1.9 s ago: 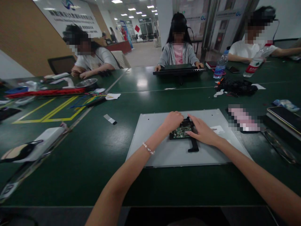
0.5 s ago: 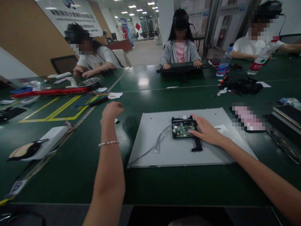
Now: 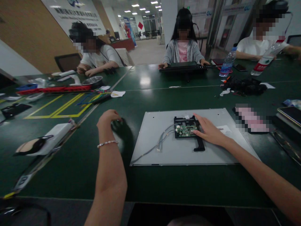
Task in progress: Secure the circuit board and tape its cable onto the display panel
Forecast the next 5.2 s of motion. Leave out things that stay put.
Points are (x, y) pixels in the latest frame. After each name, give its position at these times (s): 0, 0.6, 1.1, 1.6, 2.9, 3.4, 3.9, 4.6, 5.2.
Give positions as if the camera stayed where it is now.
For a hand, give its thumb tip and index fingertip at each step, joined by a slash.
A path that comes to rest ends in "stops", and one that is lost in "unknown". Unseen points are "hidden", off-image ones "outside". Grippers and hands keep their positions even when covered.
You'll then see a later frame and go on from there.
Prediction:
grey display panel: (191, 138) (191, 138) (191, 138) (191, 138) (191, 138) (185, 138) (187, 138) (183, 138) (171, 137)
white tape strip: (129, 121) (147, 127) (162, 133) (165, 136) (88, 132) stops
left hand: (122, 120)/(118, 118) (139, 110)/(141, 111) (163, 144)/(167, 146) (165, 141)/(166, 143) (158, 138)/(161, 134) (158, 139)/(162, 136) (184, 167)/(188, 152) (179, 167)/(185, 152) (184, 161)/(187, 152)
right hand: (194, 132)/(193, 114) (195, 132)/(194, 114) (196, 133)/(193, 115) (195, 132)/(193, 116) (212, 135)/(211, 120) (206, 135)/(207, 120) (216, 129)/(214, 119) (214, 130)/(211, 121) (206, 131)/(204, 123)

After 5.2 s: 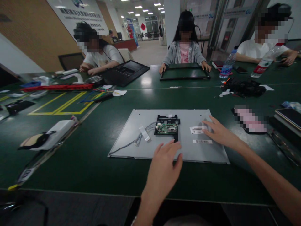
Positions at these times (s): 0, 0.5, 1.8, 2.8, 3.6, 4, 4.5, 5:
grey display panel: (170, 136) (161, 136) (133, 131) (120, 129) stops
green circuit board in black bracket: (166, 127) (166, 127) (166, 127) (166, 127) (115, 122) (114, 116) (112, 113) (109, 114)
left hand: (180, 156)/(184, 148) (222, 164)/(212, 146) (175, 153)/(174, 140) (151, 151)/(153, 138) (125, 129)/(117, 120) (122, 119)/(113, 113) (120, 115)/(111, 111) (106, 120)/(101, 116)
right hand: (203, 130)/(202, 122) (202, 128)/(197, 121) (182, 154)/(173, 140) (153, 152)/(147, 140) (150, 153)/(149, 138) (150, 152)/(149, 140) (151, 152)/(148, 139) (149, 157)/(144, 144)

